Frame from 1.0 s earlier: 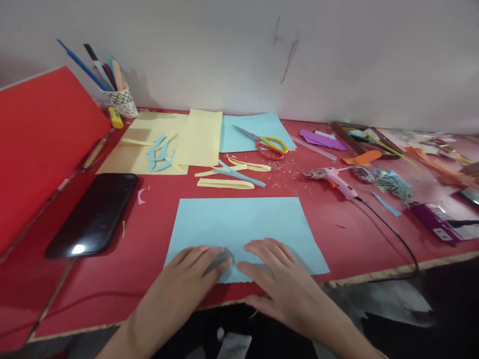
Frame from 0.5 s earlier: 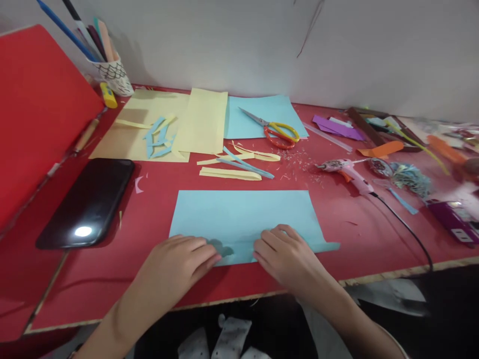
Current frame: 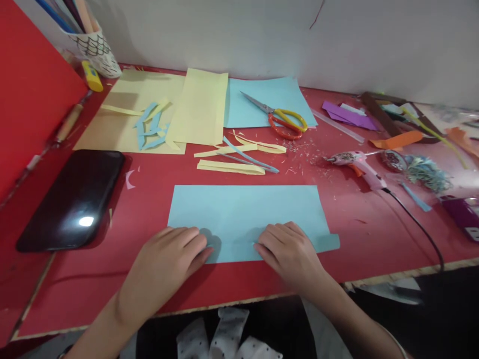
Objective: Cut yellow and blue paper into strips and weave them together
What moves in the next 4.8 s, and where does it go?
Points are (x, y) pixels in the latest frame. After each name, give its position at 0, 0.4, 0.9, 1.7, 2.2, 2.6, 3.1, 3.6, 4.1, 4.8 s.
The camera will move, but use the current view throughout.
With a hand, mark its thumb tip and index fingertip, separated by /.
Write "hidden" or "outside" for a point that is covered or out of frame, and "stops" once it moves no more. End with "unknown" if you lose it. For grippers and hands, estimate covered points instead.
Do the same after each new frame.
light blue paper sheet: (249, 221) (249, 222) (249, 223) (243, 226) (243, 226) (242, 227) stops
left hand: (209, 244)/(195, 258) (200, 248)/(178, 264) (172, 254)/(166, 240) (206, 251)/(190, 271) (182, 263)/(167, 272) (213, 280)/(231, 253) (240, 302)/(250, 261) (243, 302)/(249, 258) (201, 299)/(213, 260) (200, 301)/(216, 266)
right hand: (258, 239)/(264, 252) (256, 241)/(265, 251) (256, 241)/(263, 251) (255, 243)/(263, 251) (254, 243)/(264, 252) (253, 242)/(261, 250) (287, 241)/(293, 247) (301, 234)/(307, 244) (313, 231)/(310, 238) (248, 296)/(246, 241)

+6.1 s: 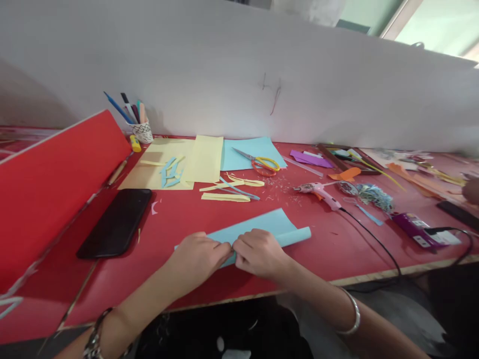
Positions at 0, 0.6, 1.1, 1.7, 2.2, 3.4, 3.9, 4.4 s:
light blue paper sheet: (243, 231) (228, 256) (228, 250) (232, 225) (224, 237) (214, 245) (229, 234) (225, 238)
left hand: (224, 246)/(217, 264) (208, 238)/(188, 255) (210, 232)/(192, 246) (224, 250)/(233, 244) (234, 258)/(230, 271) (213, 277)/(219, 256) (189, 266)/(204, 266) (182, 275)/(187, 275)
right hand: (242, 247)/(240, 256) (303, 227)/(304, 239) (254, 230)/(253, 228) (261, 243)/(256, 245) (245, 261)/(251, 269) (253, 239)/(259, 251) (250, 254)/(247, 255) (234, 260)/(240, 267)

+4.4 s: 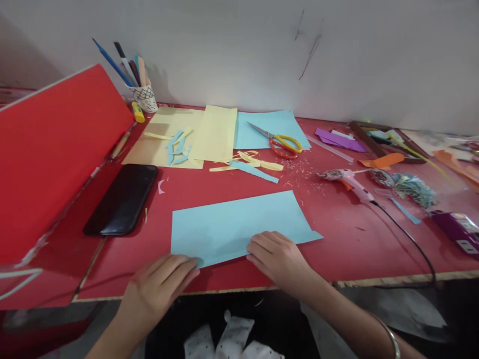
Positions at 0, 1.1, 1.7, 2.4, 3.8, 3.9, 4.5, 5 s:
light blue paper sheet: (238, 227) (236, 224) (236, 226) (225, 225) (232, 226) (231, 223) (239, 224) (261, 222)
left hand: (191, 265)/(197, 263) (226, 292)/(235, 252) (156, 299)/(176, 266) (224, 242)/(228, 246) (231, 240)/(234, 237) (234, 240)/(236, 239) (234, 242)/(226, 254) (156, 230)/(155, 242)
right hand: (247, 252)/(252, 258) (243, 239)/(248, 243) (246, 235)/(249, 243) (234, 242)/(234, 245) (281, 239)/(275, 226) (262, 241)/(261, 235) (264, 239)/(267, 253) (285, 232)/(284, 245)

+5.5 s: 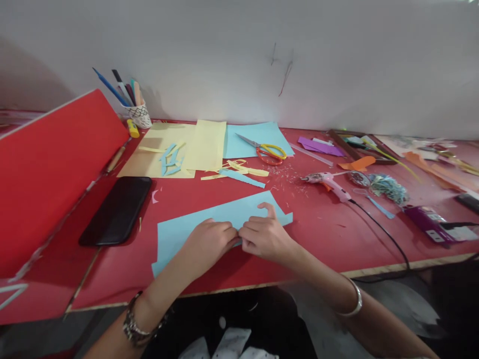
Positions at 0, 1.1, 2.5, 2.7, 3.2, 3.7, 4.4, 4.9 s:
light blue paper sheet: (219, 225) (212, 232) (192, 258) (209, 267) (225, 258) (255, 244) (210, 252) (231, 198)
left hand: (238, 238)/(228, 247) (227, 242)/(224, 240) (185, 221)/(174, 239) (209, 228)/(199, 244) (207, 219)/(201, 237) (153, 210)/(160, 218) (209, 225)/(203, 238) (221, 190)/(230, 201)
right hand: (247, 231)/(249, 242) (248, 235)/(246, 242) (301, 208)/(300, 218) (251, 230)/(245, 212) (228, 226)/(235, 238) (271, 222)/(276, 235) (287, 219)/(287, 227) (249, 203)/(254, 191)

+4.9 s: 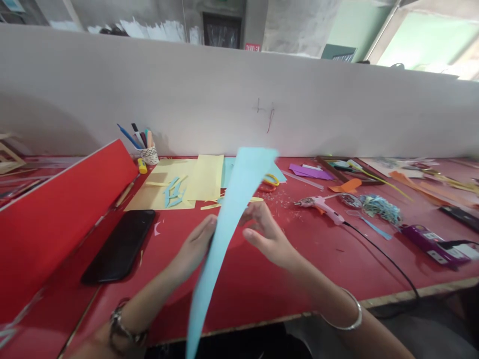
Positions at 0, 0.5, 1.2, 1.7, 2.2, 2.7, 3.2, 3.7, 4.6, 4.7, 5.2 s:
light blue paper sheet: (226, 227) (229, 243) (235, 261) (217, 220) (198, 221) (221, 252) (216, 259) (217, 267) (217, 281) (220, 275) (198, 264)
left hand: (216, 220)/(226, 230) (218, 211)/(231, 216) (209, 209)/(213, 209) (196, 208)/(196, 209) (176, 203)/(177, 203) (212, 215)/(206, 229) (208, 213)/(206, 206) (234, 199)/(235, 200) (248, 271)/(238, 248) (263, 312)/(253, 269) (196, 306)/(235, 279)
right hand: (241, 231)/(245, 220) (241, 213)/(247, 214) (237, 221)/(236, 224) (235, 222)/(233, 217) (228, 235)/(226, 233) (241, 216)/(251, 209) (250, 207)/(255, 204) (244, 212)/(248, 208) (245, 217)/(239, 207) (244, 217)/(238, 207) (241, 241)/(232, 233)

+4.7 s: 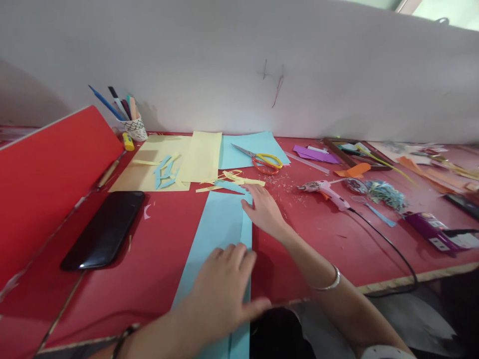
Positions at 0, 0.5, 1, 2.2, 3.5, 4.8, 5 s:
light blue paper sheet: (217, 261) (193, 250) (199, 237) (201, 238) (199, 239) (204, 237) (204, 237)
left hand: (264, 300)/(253, 256) (192, 292)/(233, 266) (212, 260)/(219, 243) (220, 251)/(212, 266) (256, 305)/(262, 263) (206, 252)/(202, 262) (207, 252)/(202, 262)
right hand: (244, 201)/(238, 190) (240, 227)/(231, 218) (245, 260)/(241, 242) (259, 248)/(269, 263) (258, 247)/(266, 260) (225, 262)/(234, 260) (229, 260)/(235, 259)

